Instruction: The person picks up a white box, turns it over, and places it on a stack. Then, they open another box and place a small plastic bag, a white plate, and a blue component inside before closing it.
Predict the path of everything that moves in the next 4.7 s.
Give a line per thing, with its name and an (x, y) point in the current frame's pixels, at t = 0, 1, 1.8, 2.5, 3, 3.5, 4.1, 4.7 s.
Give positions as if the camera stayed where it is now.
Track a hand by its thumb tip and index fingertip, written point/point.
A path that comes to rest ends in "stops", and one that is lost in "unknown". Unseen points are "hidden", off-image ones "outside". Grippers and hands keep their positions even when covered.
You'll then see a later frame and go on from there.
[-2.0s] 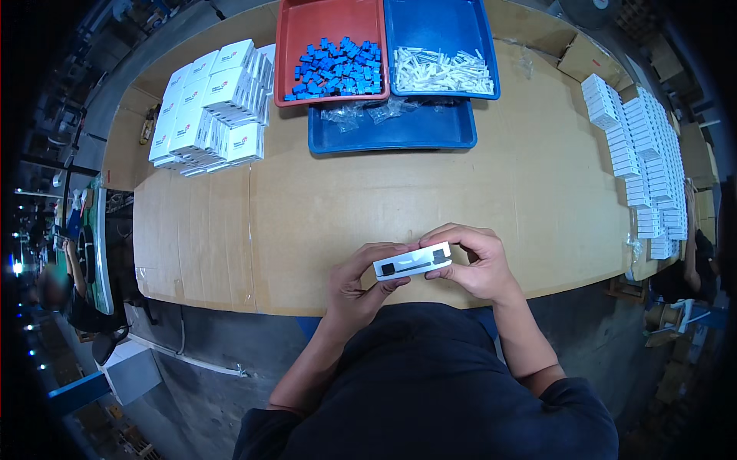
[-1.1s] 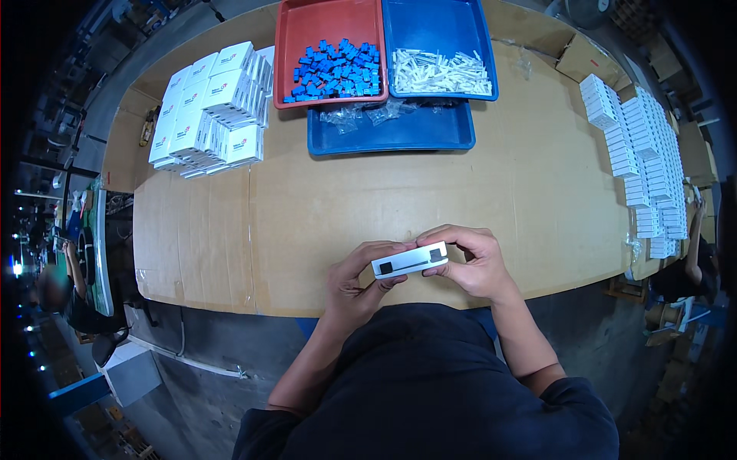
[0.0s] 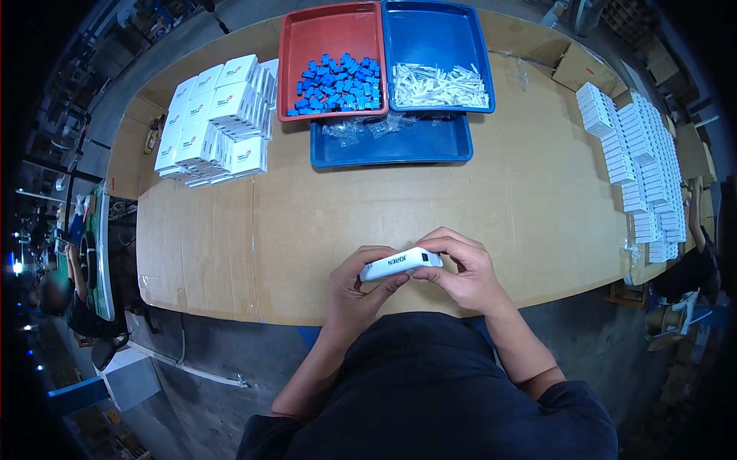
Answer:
white plastic box with dark ports: (401, 263) (405, 249) (445, 228) (633, 194) (646, 169) (644, 169) (635, 179) hidden
left hand: (405, 278)/(395, 255) (399, 264)/(397, 245) (437, 274)/(438, 239) (440, 271)/(440, 264) (433, 267)/(431, 249) (440, 267)/(438, 252) (447, 263)/(444, 247) (347, 236)/(337, 224)
right hand: (416, 275)/(414, 251) (420, 260)/(421, 239) (433, 256)/(455, 200) (622, 185)/(643, 196) (636, 159)/(654, 174) (632, 158)/(642, 169) (631, 173)/(638, 173) (479, 219)/(478, 209)

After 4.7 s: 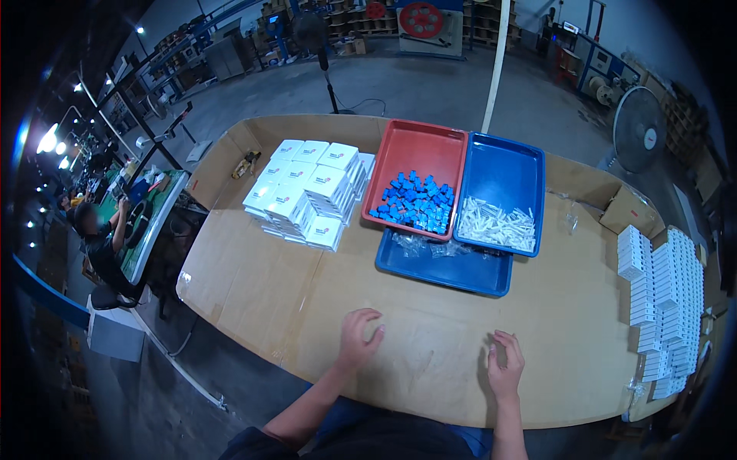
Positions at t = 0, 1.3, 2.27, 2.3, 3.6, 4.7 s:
white plastic box with printed logo: hidden hidden (361, 109) (366, 112) (443, 364) (435, 348)
left hand: (382, 330)/(378, 317) (356, 322)/(343, 306) (356, 319)/(346, 305) (356, 319)/(346, 305) (435, 348)/(456, 350) (430, 339)/(446, 338)
right hand: (495, 346)/(497, 338) (351, 160)/(343, 154) (374, 113)/(376, 99) (380, 117)/(382, 101) (429, 387)/(450, 341) (434, 375)/(441, 331)

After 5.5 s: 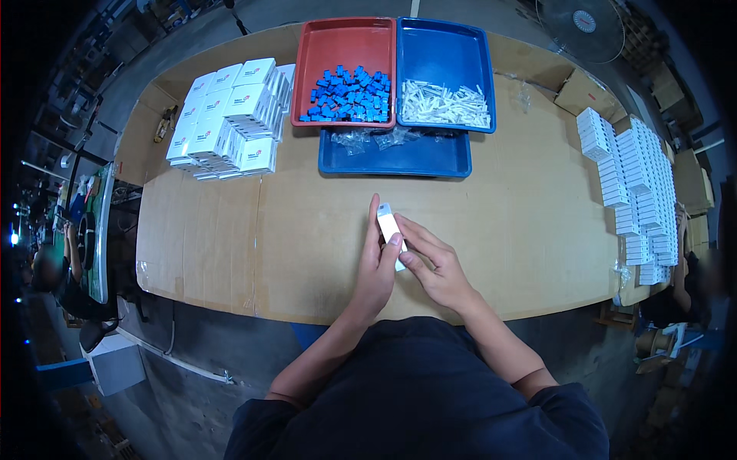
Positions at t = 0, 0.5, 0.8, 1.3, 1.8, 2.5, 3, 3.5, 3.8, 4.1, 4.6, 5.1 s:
white plastic box with printed logo: (391, 235) (393, 240) (393, 240) (396, 244) (386, 258) (385, 282) (389, 274) (405, 281) (403, 276) (399, 253) (373, 251) (379, 253)
left hand: (396, 233)/(376, 197) (395, 242)/(382, 206) (395, 246)/(383, 209) (417, 274)/(379, 206) (393, 289)/(375, 226) (381, 304)/(371, 242) (360, 255)/(394, 235) (379, 254)/(415, 253) (375, 251)/(412, 250) (395, 260)/(396, 233) (358, 240)/(379, 234) (369, 240)/(385, 241)
right hand: (401, 257)/(399, 222) (401, 265)/(399, 230) (402, 265)/(400, 230) (400, 253)/(395, 229) (390, 269)/(389, 238) (394, 284)/(386, 255) (393, 308)/(397, 248) (392, 318)/(402, 264) (396, 313)/(400, 252) (423, 259)/(404, 226) (391, 276)/(385, 247) (396, 272)/(389, 247)

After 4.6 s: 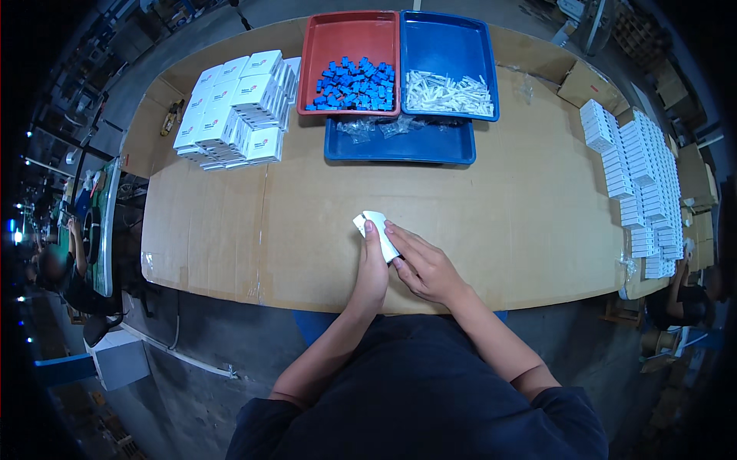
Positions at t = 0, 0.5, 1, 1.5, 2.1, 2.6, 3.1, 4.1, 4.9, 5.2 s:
white plastic box with printed logo: (378, 236) (384, 238) (383, 238) (396, 239) (388, 232) (384, 237) (391, 237) (390, 241) (395, 243) (392, 249)
left hand: (363, 224)/(384, 221) (374, 226)/(390, 228) (374, 226)/(394, 232) (390, 230)/(390, 213) (364, 223)/(375, 199) (359, 248)/(374, 202) (366, 242)/(380, 202) (361, 245)/(382, 209) (390, 260)/(383, 208) (406, 265)/(385, 212)
right hand: (396, 260)/(389, 230) (401, 257)/(394, 230) (399, 262)/(397, 236) (417, 244)/(412, 222) (387, 261)/(396, 223) (391, 270)/(392, 234) (393, 271)/(399, 233) (400, 262)/(404, 230) (411, 235)/(400, 226) (395, 250)/(395, 221)

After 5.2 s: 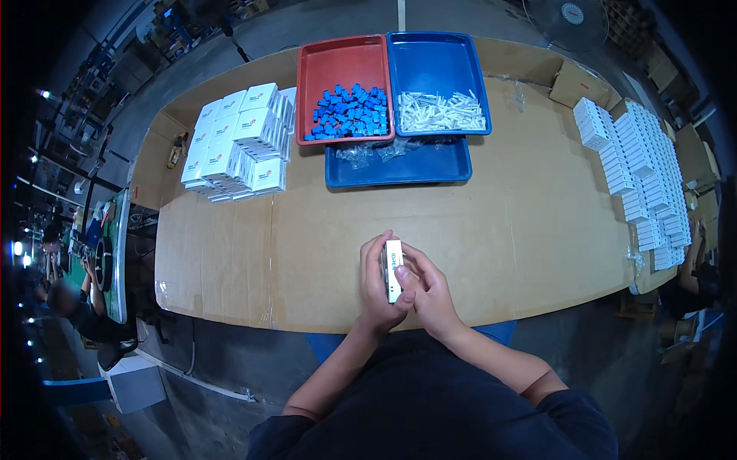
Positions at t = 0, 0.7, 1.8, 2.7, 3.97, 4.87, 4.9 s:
white plastic box with printed logo: (394, 270) (392, 261) (405, 251) (390, 256) (383, 250) (381, 256) (383, 258)
left hand: (408, 285)/(386, 236) (393, 290)/(374, 232) (414, 271)/(408, 246) (382, 249)/(402, 254) (352, 253)/(370, 217) (347, 262)/(362, 216) (349, 265)/(364, 217)
right hand: (397, 271)/(396, 243) (403, 264)/(393, 243) (422, 264)/(407, 226) (408, 275)/(403, 249) (389, 277)/(394, 244) (391, 272)/(392, 242) (399, 263)/(393, 244)

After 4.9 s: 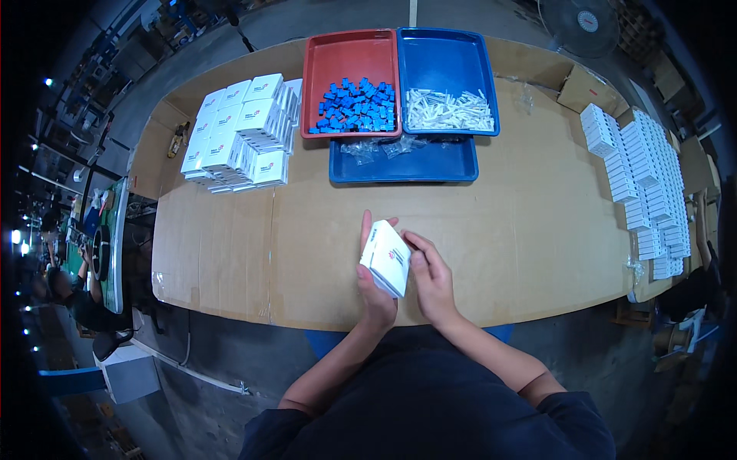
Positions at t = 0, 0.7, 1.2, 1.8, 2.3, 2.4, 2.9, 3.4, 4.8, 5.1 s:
white plastic box with printed logo: (386, 258) (393, 264) (392, 270) (387, 252) (416, 270) (417, 270) (397, 254) (393, 250) (403, 249) (384, 244)
left hand: (351, 265)/(367, 215) (407, 283)/(385, 225) (385, 284)/(382, 238) (373, 264)/(374, 221) (391, 249)/(426, 245) (390, 250)/(426, 247) (394, 252)/(384, 227) (384, 245)/(401, 241) (410, 270)/(377, 216) (361, 245)/(372, 215)
right hand: (401, 263)/(395, 243) (398, 262)/(395, 235) (396, 272)/(393, 242) (400, 269)/(403, 237) (404, 302)/(409, 248) (404, 302)/(411, 247) (419, 260)/(413, 226) (406, 275)/(404, 245) (409, 257)/(404, 240) (388, 275)/(392, 238)

